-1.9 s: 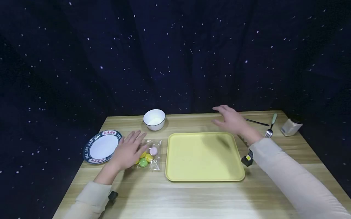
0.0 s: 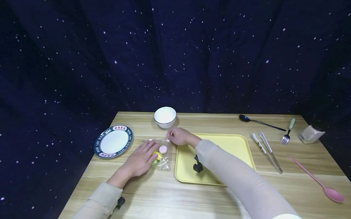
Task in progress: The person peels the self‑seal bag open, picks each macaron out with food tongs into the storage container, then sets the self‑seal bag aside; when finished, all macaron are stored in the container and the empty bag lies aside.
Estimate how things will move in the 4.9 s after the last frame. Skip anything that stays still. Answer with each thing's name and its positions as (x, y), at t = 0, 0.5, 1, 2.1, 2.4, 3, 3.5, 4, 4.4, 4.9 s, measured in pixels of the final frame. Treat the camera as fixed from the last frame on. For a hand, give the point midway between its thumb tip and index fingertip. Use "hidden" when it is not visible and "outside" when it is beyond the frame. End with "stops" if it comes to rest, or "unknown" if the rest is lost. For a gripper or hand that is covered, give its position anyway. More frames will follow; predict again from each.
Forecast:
right hand: (166, 137) (163, 138) (167, 138) (170, 145) (168, 147) (173, 151) (175, 147) (168, 151) (166, 145) (164, 144)

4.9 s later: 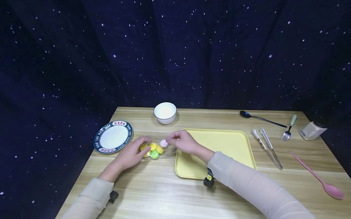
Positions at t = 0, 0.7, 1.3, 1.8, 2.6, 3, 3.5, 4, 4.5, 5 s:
white-tipped metal food tongs: (268, 148) (268, 148) (268, 148) (268, 148) (268, 148) (268, 146) (253, 132) (212, 136) (191, 144) (181, 147)
left hand: (148, 143) (142, 141) stops
right hand: (164, 140) (163, 138) (164, 137) (188, 130) (262, 138) (262, 147) (247, 132) (210, 137) (189, 145) (181, 147)

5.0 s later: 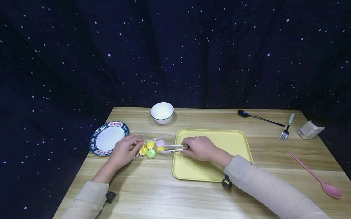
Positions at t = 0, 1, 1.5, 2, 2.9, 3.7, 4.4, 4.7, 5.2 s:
white-tipped metal food tongs: (179, 148) (216, 141) (247, 140) (246, 143) (201, 140) (178, 143) (203, 139) (222, 138) (231, 139)
pink macaron: (160, 143) (160, 143) (160, 143) (160, 143) (160, 143) (160, 144) (186, 139) (205, 137) (213, 139)
yellow macaron: (161, 150) (197, 139) (227, 135) (224, 141) stops
right hand: (179, 148) (216, 142) (245, 143) (244, 144) (198, 140) (175, 142) (202, 139) (221, 137) (229, 139)

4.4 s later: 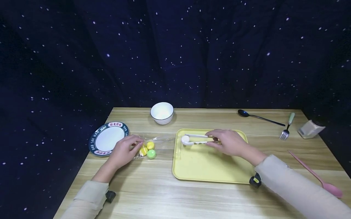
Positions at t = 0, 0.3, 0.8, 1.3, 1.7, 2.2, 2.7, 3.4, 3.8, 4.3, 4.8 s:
white-tipped metal food tongs: (203, 139) (222, 137) (230, 139) (231, 139) (231, 139) (215, 136) (181, 147) (171, 148) (167, 151) (171, 150) (174, 148)
pink macaron: (185, 139) (205, 137) (213, 139) stops
right hand: (202, 139) (221, 137) (228, 139) (229, 137) (231, 137) (213, 135) (179, 146) (169, 148) (167, 152) (170, 149) (173, 148)

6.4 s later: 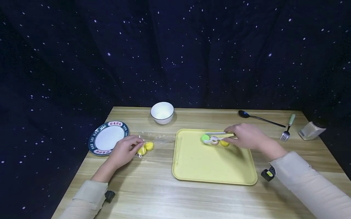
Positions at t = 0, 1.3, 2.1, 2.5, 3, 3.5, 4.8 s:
white-tipped metal food tongs: (222, 137) (175, 146) (174, 146) (172, 147) (167, 145) (170, 146) (216, 148)
yellow macaron: (149, 146) (149, 146) (149, 146) (149, 146) (149, 145) (148, 146) (198, 147)
right hand: (219, 135) (172, 145) (173, 146) (171, 147) (168, 147) (168, 147) (216, 149)

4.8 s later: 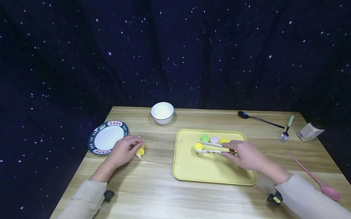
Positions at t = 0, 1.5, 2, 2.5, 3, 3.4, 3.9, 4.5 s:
white-tipped metal food tongs: (216, 148) (245, 149) (202, 146) (178, 148) (161, 150) (159, 151) (177, 149) (221, 148)
yellow macaron: (199, 147) (226, 152) stops
yellow macaron: (140, 153) (140, 153) (140, 153) (140, 153) (140, 153) (138, 152) (156, 150) (201, 146)
right hand: (216, 149) (244, 149) (201, 145) (177, 147) (160, 148) (158, 150) (177, 148) (223, 147)

